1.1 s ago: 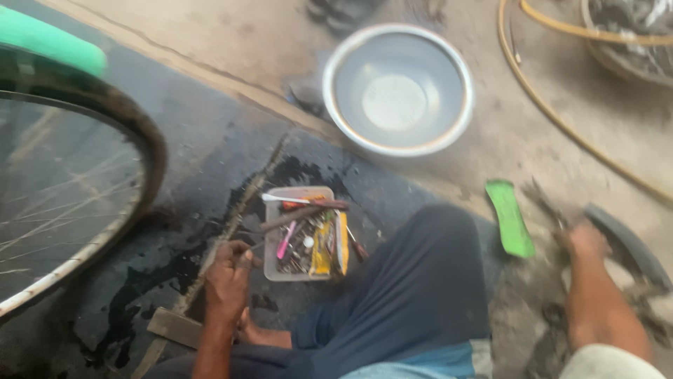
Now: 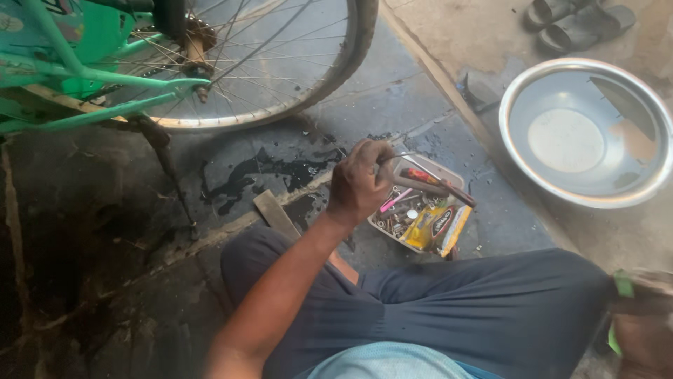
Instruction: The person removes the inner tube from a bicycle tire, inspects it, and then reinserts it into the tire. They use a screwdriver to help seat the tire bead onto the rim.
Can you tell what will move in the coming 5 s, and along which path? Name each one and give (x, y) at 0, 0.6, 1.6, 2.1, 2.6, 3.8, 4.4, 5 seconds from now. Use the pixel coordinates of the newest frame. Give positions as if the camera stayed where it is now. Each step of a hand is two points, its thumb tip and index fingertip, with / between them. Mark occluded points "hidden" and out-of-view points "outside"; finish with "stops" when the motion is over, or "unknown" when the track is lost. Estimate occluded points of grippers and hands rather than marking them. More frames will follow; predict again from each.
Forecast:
metal scissors: (647, 282) (415, 212) (411, 219) stops
small valve pin with thin rubber tubing: (395, 157) (393, 182) (357, 148) (357, 155) (357, 161) (389, 126) hidden hidden
left hand: (387, 162)/(385, 153) (399, 184)/(400, 176) (381, 147)/(390, 160) (398, 158)/(412, 166) (356, 162)/(359, 148) (373, 150)/(378, 127) (341, 142)/(386, 141) (375, 151)/(392, 154)
right hand: outside/(628, 263) (393, 256)/(389, 226) (406, 227)/(417, 202) (406, 168)/(404, 162) (574, 141)/(567, 136) (536, 133)/(538, 134) (371, 173)/(367, 163) (388, 156)/(386, 152)

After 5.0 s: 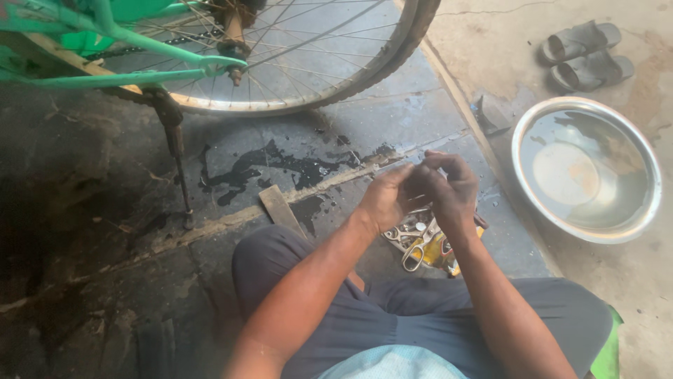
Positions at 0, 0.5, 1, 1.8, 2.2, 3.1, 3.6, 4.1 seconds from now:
small valve pin with thin rubber tubing: hidden (427, 167) (425, 171) (427, 174) (441, 193) (484, 250) (500, 246) (493, 259)
left hand: (405, 163)/(422, 168) (420, 170)/(419, 173) (422, 175)/(417, 174) (426, 181)/(426, 184) (435, 204)/(447, 209) (484, 250)/(492, 262) (483, 264)/(479, 265) (491, 264)/(476, 269)
right hand: (424, 171)/(422, 165) (440, 170)/(441, 167) (438, 177)/(438, 173) (435, 188)/(437, 182) (451, 208)/(449, 201) (484, 250)/(501, 245) (516, 264)/(509, 251) (501, 270)/(494, 263)

